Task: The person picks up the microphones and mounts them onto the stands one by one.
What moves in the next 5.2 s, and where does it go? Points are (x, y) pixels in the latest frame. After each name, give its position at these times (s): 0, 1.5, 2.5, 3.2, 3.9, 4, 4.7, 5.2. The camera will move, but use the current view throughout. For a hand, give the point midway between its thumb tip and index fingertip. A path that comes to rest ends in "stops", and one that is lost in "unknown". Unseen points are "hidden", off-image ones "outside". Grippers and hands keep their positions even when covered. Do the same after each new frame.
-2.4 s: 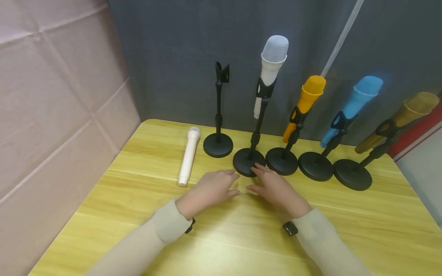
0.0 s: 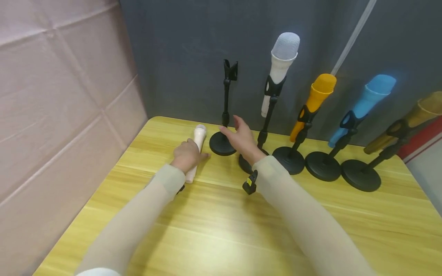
cream microphone: (195, 153) (197, 150) (189, 125) (207, 120) (229, 112) (233, 107) (255, 89) (266, 97)
black microphone stand: (226, 117) (226, 120) (224, 137) (233, 155) (245, 171) (246, 173) (248, 176) (247, 176)
left hand: (199, 153) (196, 146) (191, 120) (211, 124) (229, 117) (234, 113) (253, 101) (268, 114)
right hand: (227, 119) (224, 117) (219, 138) (229, 161) (240, 178) (241, 179) (243, 184) (243, 185)

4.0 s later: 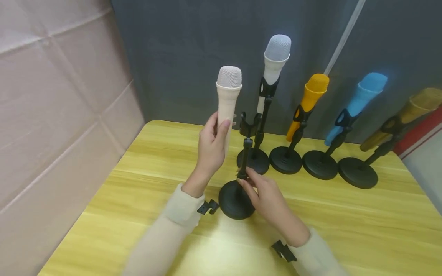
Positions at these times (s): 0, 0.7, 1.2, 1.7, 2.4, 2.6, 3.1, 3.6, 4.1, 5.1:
cream microphone: (227, 109) (245, 91) (254, 98) (254, 99) (253, 100) (253, 101) (254, 101) (253, 101) (253, 102) (258, 110)
left hand: (229, 115) (247, 103) (262, 114) (262, 116) (263, 117) (262, 118) (261, 119) (261, 120) (261, 120) (266, 123)

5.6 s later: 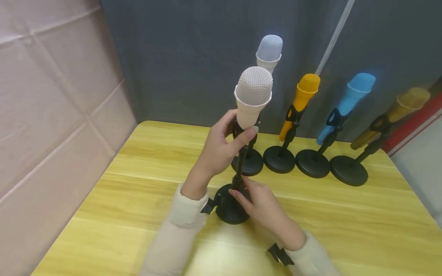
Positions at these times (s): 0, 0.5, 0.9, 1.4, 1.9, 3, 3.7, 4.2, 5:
cream microphone: (249, 111) (248, 112) (248, 112) (248, 112) (248, 112) (248, 112) (248, 112) (242, 142) (242, 144)
left hand: (255, 122) (229, 131) (236, 166) (245, 186) (244, 188) stops
right hand: (232, 189) (232, 197) (230, 203) (232, 207) stops

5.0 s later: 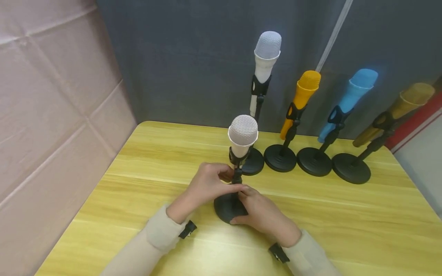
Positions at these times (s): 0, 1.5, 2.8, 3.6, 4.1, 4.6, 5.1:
cream microphone: (242, 143) (242, 143) (232, 136) (223, 126) (222, 124) (216, 113) (213, 103)
black microphone stand: (237, 182) (237, 182) (227, 175) (221, 167) (221, 165) (216, 153) (213, 141)
left hand: (241, 186) (243, 188) (233, 181) (220, 194) (221, 192) (216, 183) (212, 169)
right hand: (232, 207) (231, 207) (224, 200) (220, 193) (220, 190) (215, 177) (213, 166)

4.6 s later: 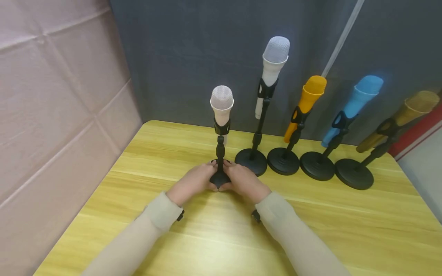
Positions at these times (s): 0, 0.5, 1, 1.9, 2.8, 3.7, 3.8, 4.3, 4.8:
cream microphone: (222, 114) (219, 104) (218, 98) stops
black microphone stand: (220, 153) (217, 142) (217, 135) stops
white microphone with bluish head: (270, 76) (270, 76) (270, 76) (270, 76) (270, 76) (270, 76) (269, 78) (264, 107) (264, 107)
left hand: (219, 183) (216, 170) (215, 159) (238, 153) (260, 134) stops
right hand: (218, 177) (216, 167) (220, 162) (249, 163) stops

